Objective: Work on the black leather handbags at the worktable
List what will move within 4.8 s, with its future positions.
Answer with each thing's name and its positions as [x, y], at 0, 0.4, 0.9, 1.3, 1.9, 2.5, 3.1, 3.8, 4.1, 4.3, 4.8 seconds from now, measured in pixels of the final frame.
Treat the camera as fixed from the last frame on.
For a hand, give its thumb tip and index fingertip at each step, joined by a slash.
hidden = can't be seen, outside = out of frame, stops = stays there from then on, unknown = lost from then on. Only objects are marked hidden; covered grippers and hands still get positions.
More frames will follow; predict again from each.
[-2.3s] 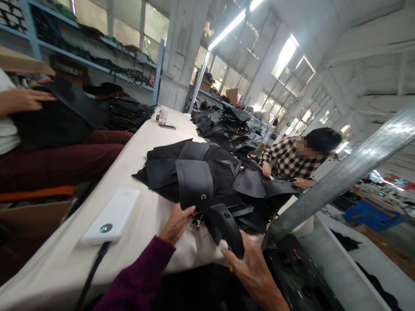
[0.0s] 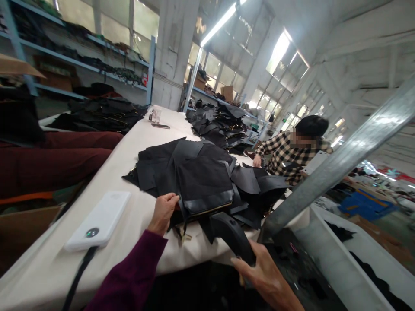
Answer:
black handheld trimming tool: [233, 236] [259, 234] [249, 213] [242, 199] [244, 218] [263, 240] [266, 249] [223, 206] [222, 200] [233, 206] [265, 228]
black leather zippered handbag piece: [203, 186] [207, 186] [203, 188] [200, 188] [198, 191] [201, 192] [205, 198] [195, 198] [195, 197] [197, 199] [200, 191]
left hand: [182, 196]/[178, 201] [193, 199]/[192, 188] [206, 207]/[206, 197] [204, 208]/[204, 198] [201, 209]/[202, 199] [218, 214]/[219, 200] [217, 193]/[216, 201] [207, 199]/[210, 205] [207, 198]/[207, 207] [206, 198]/[202, 210] [191, 171]/[196, 175]
right hand: [235, 257]/[235, 255] [261, 253]/[264, 256] unknown

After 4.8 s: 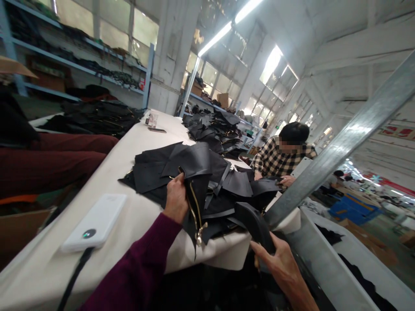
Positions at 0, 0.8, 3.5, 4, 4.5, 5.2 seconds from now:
black handheld trimming tool: [254, 225] [215, 231] hidden hidden [247, 279] [242, 277]
black leather zippered handbag piece: [196, 192] [172, 208] [210, 218] [211, 217] [187, 225] [183, 241]
left hand: [189, 174]/[192, 177] [149, 209]/[139, 188] [196, 228]/[211, 212] [191, 219]/[203, 202] [153, 210]/[154, 197] outside
right hand: [252, 240]/[255, 245] [211, 253]/[214, 248] unknown

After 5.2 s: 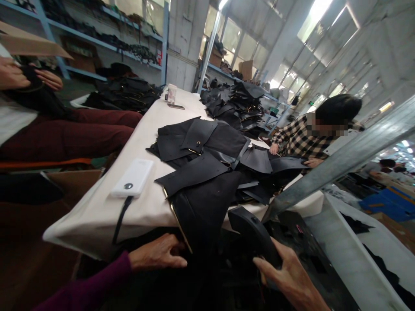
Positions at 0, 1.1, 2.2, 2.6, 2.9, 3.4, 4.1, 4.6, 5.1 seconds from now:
black handheld trimming tool: [255, 235] [239, 263] [238, 258] [259, 245] [238, 258] [259, 260] [240, 244] [241, 242] [248, 254]
black leather zippered handbag piece: [201, 200] [209, 198] [207, 191] [205, 193] [208, 191] [209, 144] [226, 209] [218, 228] [215, 240]
left hand: [189, 258]/[186, 255] [212, 230]/[214, 236] [210, 220]/[208, 226] [206, 215]/[209, 220] [209, 216]/[210, 220] [208, 166]/[208, 172] [190, 216]/[189, 197] [193, 212]/[199, 208] [200, 213]/[197, 220]
right hand: [256, 256]/[260, 259] [242, 303]/[241, 280] [239, 296]/[240, 283] [255, 268]/[260, 268] [241, 291]/[241, 275] [258, 290]/[261, 287] [241, 270]/[243, 267] [238, 265]/[241, 262] [245, 282]/[248, 276]

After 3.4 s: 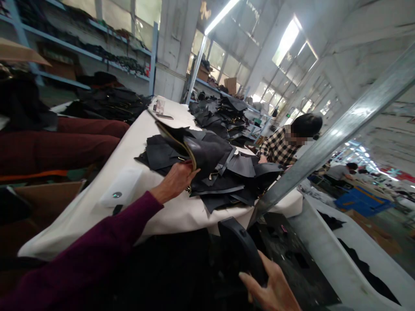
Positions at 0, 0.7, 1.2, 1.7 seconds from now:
black handheld trimming tool: [243, 247] [226, 237] [227, 235] [234, 245]
black leather zippered handbag piece: [198, 151] [214, 210] [207, 228] [205, 238]
left hand: [197, 171]/[198, 175] [181, 218]/[180, 201] [184, 214]/[189, 210] [191, 214]/[188, 220]
right hand: [241, 270]/[244, 269] [227, 257]/[230, 256] [225, 254]/[228, 252] [231, 267]/[234, 264]

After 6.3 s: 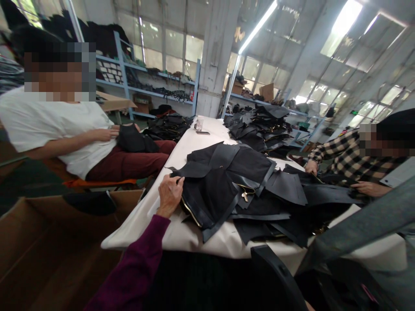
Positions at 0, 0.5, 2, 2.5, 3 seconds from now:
black handheld trimming tool: hidden [273, 252] [261, 234] [293, 265] [288, 282]
black leather zippered handbag piece: [209, 194] [225, 202] [216, 199] [224, 207] [226, 201]
left hand: [183, 177]/[181, 179] [204, 185]/[201, 193] [211, 201]/[217, 195] [233, 227]/[242, 220] [235, 230]/[244, 225]

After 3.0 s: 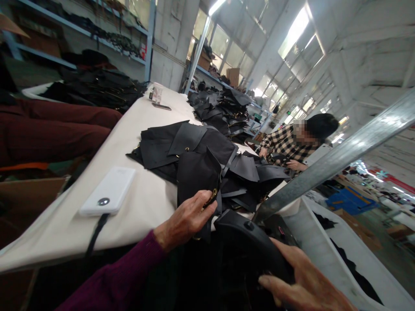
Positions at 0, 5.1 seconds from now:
black handheld trimming tool: [253, 242] [235, 225]
black leather zippered handbag piece: [200, 183] [193, 129]
black leather zippered handbag piece: [209, 143] [216, 170]
left hand: [209, 210]/[218, 204] [195, 177]/[188, 182]
right hand: [263, 273]/[256, 248] [238, 246]/[237, 242]

